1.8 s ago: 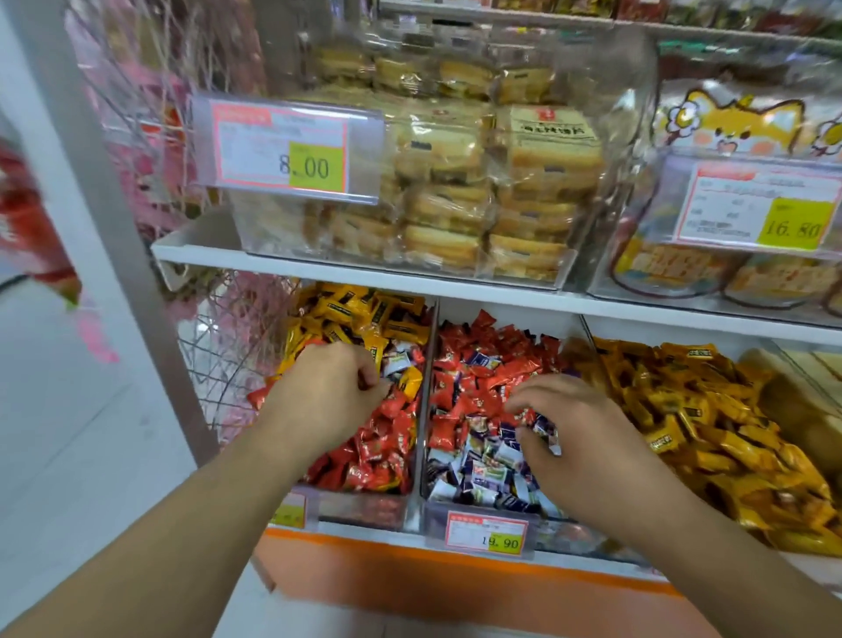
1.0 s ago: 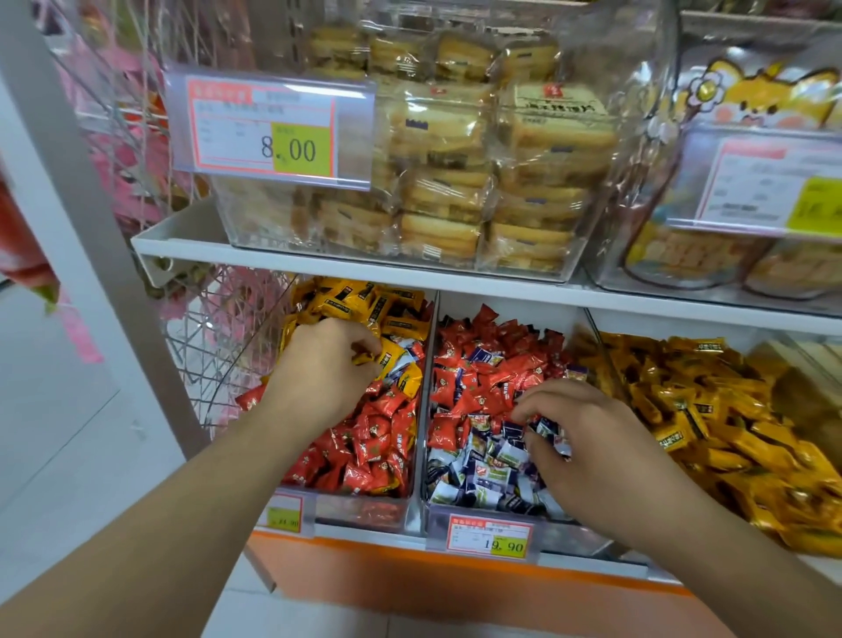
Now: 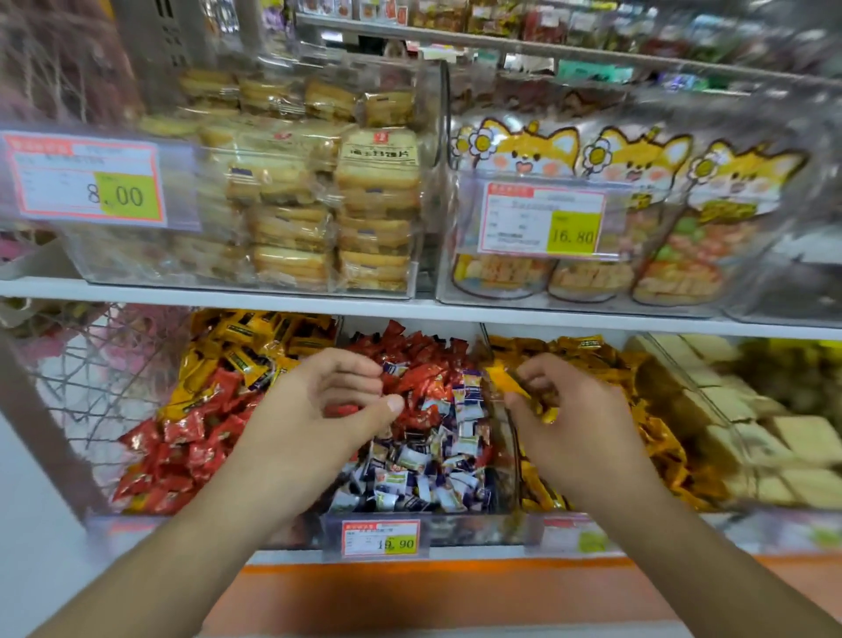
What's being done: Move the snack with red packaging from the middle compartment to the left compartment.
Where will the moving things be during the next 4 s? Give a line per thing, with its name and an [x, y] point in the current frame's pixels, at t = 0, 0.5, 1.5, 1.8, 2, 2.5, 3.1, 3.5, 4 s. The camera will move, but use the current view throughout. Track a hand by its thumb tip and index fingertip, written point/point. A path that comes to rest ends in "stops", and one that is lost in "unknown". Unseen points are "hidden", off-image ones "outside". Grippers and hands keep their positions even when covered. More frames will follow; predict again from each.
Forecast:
yellow wrapped candy: hidden [282, 367] [449, 439] hidden hidden hidden hidden hidden hidden
handful of yellow wrapped candies: hidden hidden hidden hidden hidden [234, 346] [237, 335] [251, 343] [322, 365]
yellow wrapped candy: hidden hidden hidden hidden hidden hidden hidden [273, 395] [320, 464]
left hand: [401, 401]/[382, 375] [286, 381]/[276, 357] [427, 451]/[438, 400] [390, 430]/[399, 406] [328, 423]/[337, 389] [184, 415]/[146, 334] [195, 417]/[145, 335] [201, 372]/[196, 334] [325, 410]/[305, 373]
right hand: [508, 396]/[513, 381] [475, 418]/[470, 374] [461, 450]/[466, 433] [548, 379]/[566, 348] [502, 389]/[508, 358] [248, 380]/[243, 319] [234, 349]/[224, 324] [239, 352]/[239, 322] [309, 387]/[309, 352]

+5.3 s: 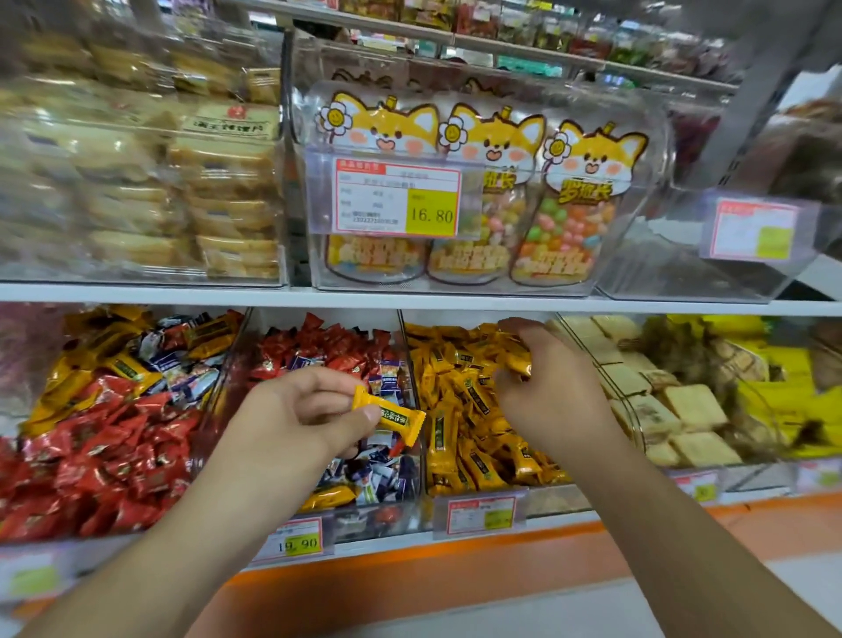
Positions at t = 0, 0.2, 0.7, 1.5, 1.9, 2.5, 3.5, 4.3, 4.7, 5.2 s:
yellow wrapped candy: [389, 414] [388, 406] [495, 375] hidden hidden hidden hidden hidden hidden hidden
yellow wrapped candy: [328, 497] [328, 497] [332, 497] [376, 433] [446, 385] hidden hidden hidden hidden hidden
yellow wrapped candy: hidden hidden hidden hidden hidden hidden [196, 353] [406, 398] hidden hidden
yellow wrapped candy: hidden hidden hidden hidden hidden hidden hidden [322, 416] [348, 424] [425, 355]
left hand: [377, 409]/[366, 394] [380, 400]/[372, 395] [345, 482]/[342, 469] [365, 414]/[358, 396] [313, 406]/[313, 404] [213, 348]/[208, 306] [201, 358]/[199, 324] [347, 440]/[341, 416] [379, 447]/[361, 404] [350, 438]/[340, 387]
right hand: [496, 366]/[498, 318] [386, 430]/[379, 385] [480, 380]/[481, 346] [386, 432]/[389, 418] [426, 379]/[435, 342] [368, 415]/[364, 387] [378, 421]/[369, 395] [417, 390]/[428, 385] [418, 374]/[414, 352] [445, 356]/[449, 357]

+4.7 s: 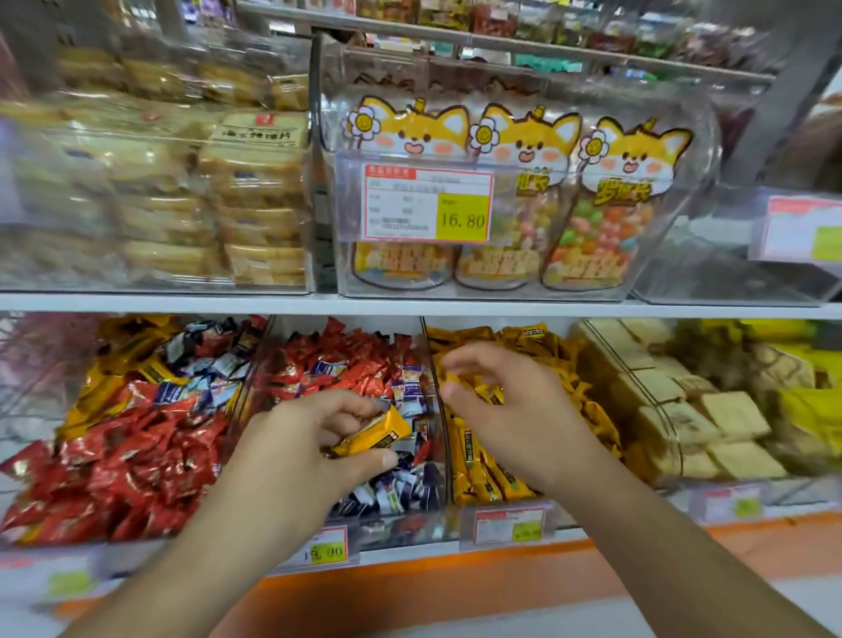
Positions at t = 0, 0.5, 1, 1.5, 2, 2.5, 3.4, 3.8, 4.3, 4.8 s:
yellow wrapped candy: [374, 433] [451, 361] hidden hidden hidden hidden hidden hidden hidden hidden
yellow wrapped candy: [227, 403] [227, 403] [227, 403] [227, 403] [227, 403] [199, 404] [487, 374] hidden hidden hidden
left hand: [406, 456]/[387, 412] [376, 447]/[366, 395] [258, 416]/[264, 389] [235, 408]/[241, 370] [213, 396]/[233, 363] [191, 387]/[187, 392] [251, 390]/[255, 374] [229, 444]/[240, 413] [225, 451]/[233, 421] [208, 438]/[221, 394]
right hand: [444, 382]/[439, 358] [472, 363]/[476, 364] [412, 399]/[405, 374] [418, 427]/[405, 408] [414, 421]/[402, 403] [415, 418]/[404, 400] [464, 376]/[486, 334] [409, 425]/[404, 384] [413, 435]/[405, 404] [416, 436]/[409, 405]

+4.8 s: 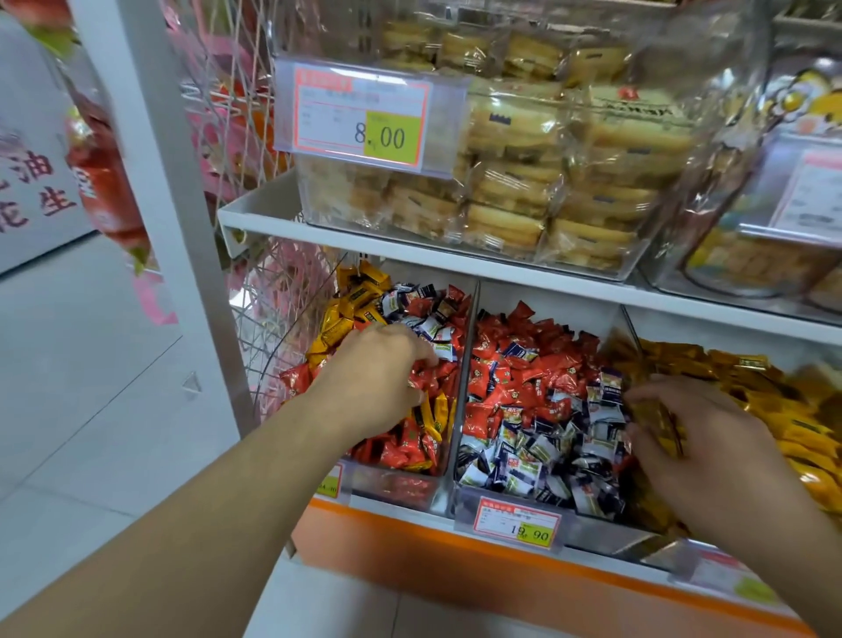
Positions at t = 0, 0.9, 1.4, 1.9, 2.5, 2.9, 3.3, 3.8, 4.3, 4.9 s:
yellow wrapped candy: [428, 418] [428, 418] [428, 417] [442, 350] hidden hidden hidden hidden hidden hidden
yellow wrapped candy: [441, 412] [441, 412] [441, 412] [441, 412] [442, 414] [443, 416] [445, 417] [443, 371] [576, 410] hidden
left hand: [427, 393]/[439, 356] [406, 388]/[422, 380] [428, 419]/[441, 399] [444, 355]/[440, 338] [542, 368]/[527, 351] [446, 416]/[453, 396] [445, 424]/[449, 404] [434, 363]/[439, 368] [551, 396]/[559, 400] [414, 402]/[427, 388]
right hand: [634, 447]/[628, 412] [634, 444]/[626, 412] [634, 442]/[626, 414] [625, 425]/[617, 381] [723, 404]/[747, 367] [598, 433]/[588, 380] [582, 442]/[569, 401] [593, 439]/[582, 395] [579, 435]/[564, 399] [565, 430]/[550, 384]

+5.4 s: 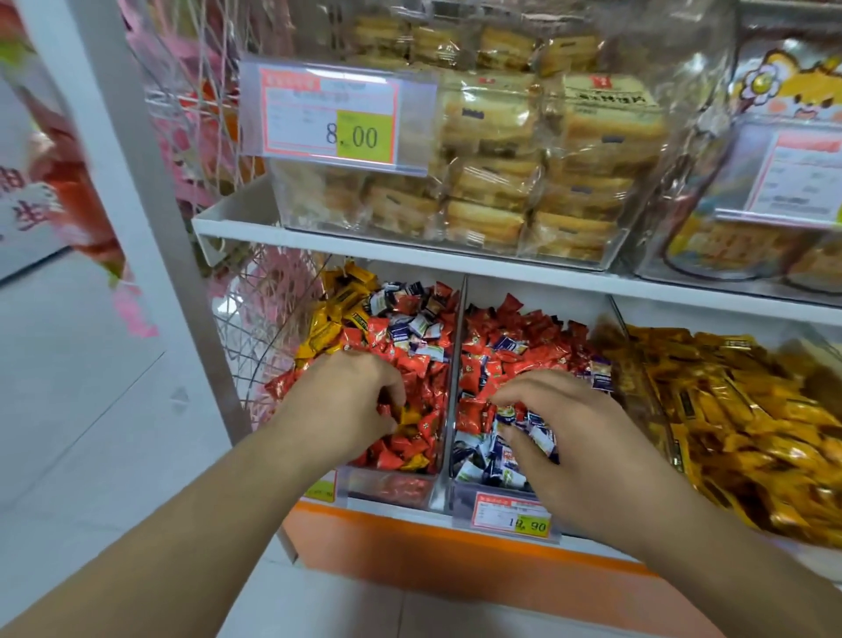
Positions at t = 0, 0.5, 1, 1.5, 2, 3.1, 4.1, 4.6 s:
yellow wrapped candy: [407, 417] [411, 409] [417, 355] [572, 425] hidden hidden hidden hidden
yellow wrapped candy: hidden hidden [408, 426] [408, 426] [408, 426] [398, 423] [413, 376] [624, 394]
left hand: [397, 421]/[402, 400] [420, 414]/[432, 388] [410, 355]/[419, 342] [564, 414]/[535, 389] [406, 401]/[419, 393] [404, 436]/[416, 405] [414, 388]/[420, 366] [558, 416]/[551, 399]
right hand: [504, 429]/[486, 399] [521, 434]/[503, 407] [523, 428]/[504, 396] [577, 436]/[582, 426] [626, 407]/[621, 373] [564, 436]/[549, 414] [564, 428]/[549, 407] [603, 407]/[609, 403]

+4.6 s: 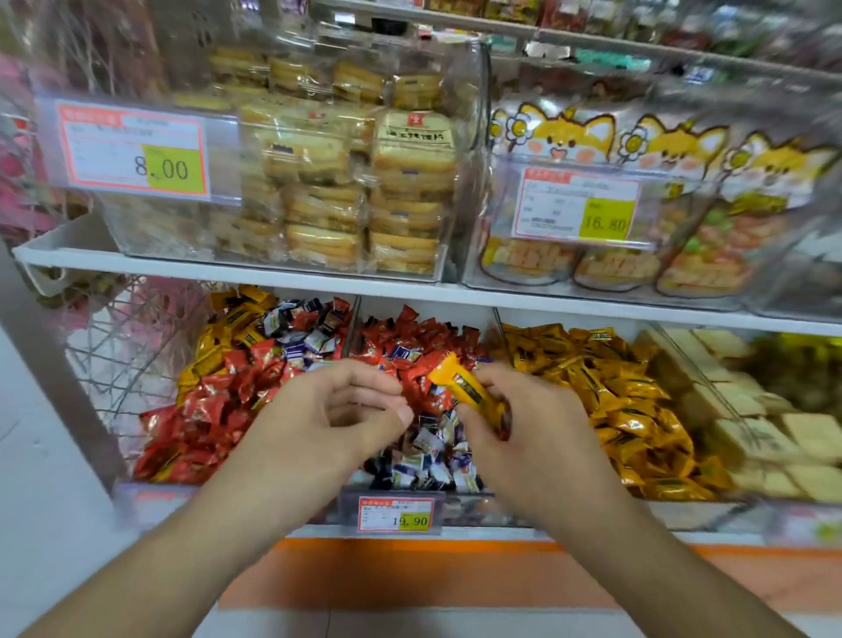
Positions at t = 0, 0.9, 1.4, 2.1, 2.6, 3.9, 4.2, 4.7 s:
handful of yellow wrapped candies: hidden hidden hidden hidden [212, 364] [237, 359] [260, 371] hidden
yellow wrapped candy: hidden hidden hidden hidden hidden hidden [196, 382] [395, 420]
left hand: [409, 416]/[405, 401] [317, 476]/[317, 463] [257, 373]/[256, 381] [332, 404]/[339, 393] [320, 429]/[312, 370] [167, 446]/[125, 345] [216, 379]/[219, 341] [394, 409]/[393, 415]
right hand: [456, 403]/[462, 399] [439, 425]/[428, 395] [439, 422]/[427, 391] [575, 375]/[599, 346] [479, 407]/[473, 368] [246, 363]/[222, 354] [229, 393]/[239, 392] [566, 373]/[603, 348]

